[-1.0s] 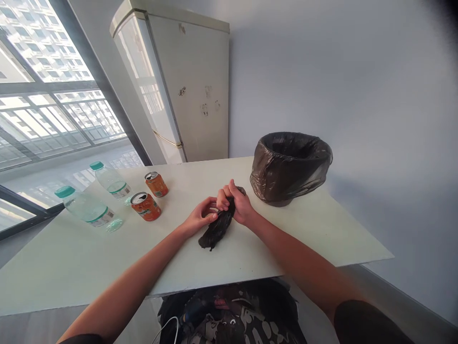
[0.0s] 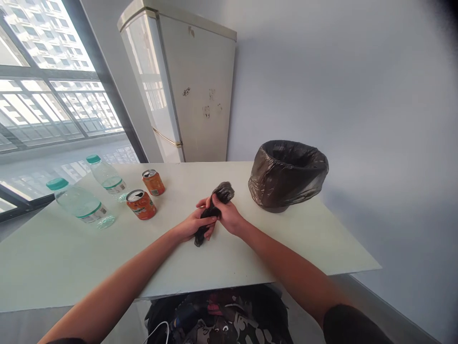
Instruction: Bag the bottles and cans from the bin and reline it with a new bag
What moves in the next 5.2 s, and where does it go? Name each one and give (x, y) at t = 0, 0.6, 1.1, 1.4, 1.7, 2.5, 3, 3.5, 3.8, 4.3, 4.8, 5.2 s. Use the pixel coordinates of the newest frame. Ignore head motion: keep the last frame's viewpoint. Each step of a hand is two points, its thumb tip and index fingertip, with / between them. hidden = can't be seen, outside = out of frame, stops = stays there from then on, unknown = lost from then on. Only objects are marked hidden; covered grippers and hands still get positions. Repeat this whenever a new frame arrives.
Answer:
spare black trash bag: (213, 210) (211, 215) (206, 224) (209, 221) (205, 209) (212, 207) (210, 208) (213, 207) (209, 211) (206, 214) (213, 205) (213, 198)
left hand: (218, 217)/(213, 218) (205, 199)/(209, 220) (211, 229)/(216, 226) (208, 229)/(211, 225) (213, 210)/(212, 210) (214, 208)/(207, 217) (211, 205)/(204, 215) (212, 206)/(206, 216) (214, 212)/(204, 222) (212, 218)/(203, 225) (212, 202)/(209, 211) (206, 196)/(202, 205)
right hand: (215, 193)/(210, 206) (208, 209)/(210, 211) (209, 218)/(205, 215) (212, 228)/(201, 214) (209, 201)/(212, 206) (212, 196)/(214, 203) (212, 195)/(213, 204) (210, 198)/(211, 202) (208, 202)/(210, 209) (207, 210)/(208, 214) (215, 191)/(215, 199) (219, 186)/(219, 192)

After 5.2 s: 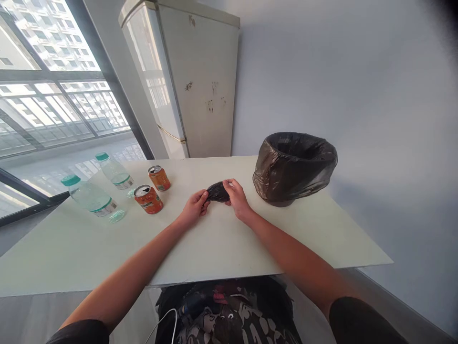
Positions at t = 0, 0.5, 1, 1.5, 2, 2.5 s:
spare black trash bag: (218, 193) (221, 194) (220, 200) (360, 229) (331, 227) (327, 232)
left hand: (210, 191)/(206, 200) (213, 195)/(209, 196) (205, 190)/(201, 193) (212, 193)/(209, 201) (217, 196)/(212, 205) (217, 198)/(212, 208)
right hand: (222, 181)/(224, 187) (216, 193)/(215, 191) (222, 204)/(223, 199) (357, 240)/(345, 219) (313, 229)/(323, 217) (321, 231)/(330, 220)

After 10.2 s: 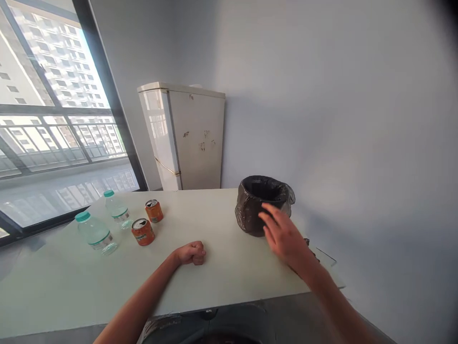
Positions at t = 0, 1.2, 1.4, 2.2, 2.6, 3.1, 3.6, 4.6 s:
small bin with black liner: (262, 204) (199, 209) stops
left hand: (204, 253)/(192, 253) (205, 250)/(192, 257) (205, 250)/(192, 256) (202, 257)/(198, 267) (201, 261)/(209, 268) (198, 259)/(203, 272) (193, 262)/(198, 277) (192, 269)/(199, 276)
right hand: (269, 226)/(258, 215) (227, 201)/(230, 200) (269, 196)/(267, 209) (243, 206)/(247, 218) (234, 218)/(240, 225) (223, 233)/(234, 234) stops

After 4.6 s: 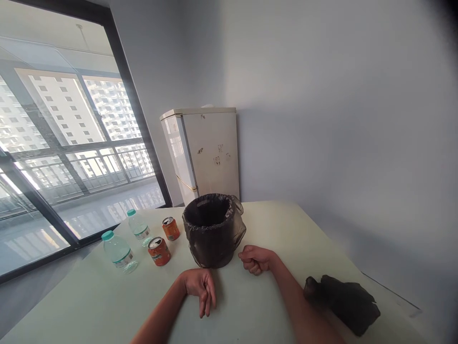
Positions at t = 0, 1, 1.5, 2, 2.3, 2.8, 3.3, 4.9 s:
left hand: (205, 299)/(214, 309) (209, 305)/(226, 304) (205, 303)/(208, 316) (216, 297)/(225, 304) (210, 303)/(226, 303) (187, 328)/(203, 332) (102, 239)/(79, 237) (193, 207)/(193, 204)

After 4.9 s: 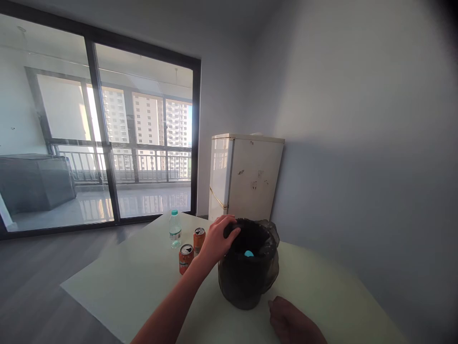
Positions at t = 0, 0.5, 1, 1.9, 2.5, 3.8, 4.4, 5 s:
clear bottle with teal cap: (175, 229) (175, 229) (175, 227) (249, 245) (266, 250) stops
orange soda can: (186, 259) (186, 259) (186, 259) (186, 259) (187, 237) (244, 240) stops
orange soda can: (200, 240) (200, 240) (200, 240) (200, 240) (200, 240) (200, 234) (248, 239) (254, 244)
left hand: (238, 228)/(237, 224) (179, 208)/(170, 200) (178, 219)/(178, 211) (244, 232)/(240, 216) (202, 232)/(189, 228) (204, 235)/(198, 229) (247, 231)/(240, 218) (222, 261)/(225, 271)

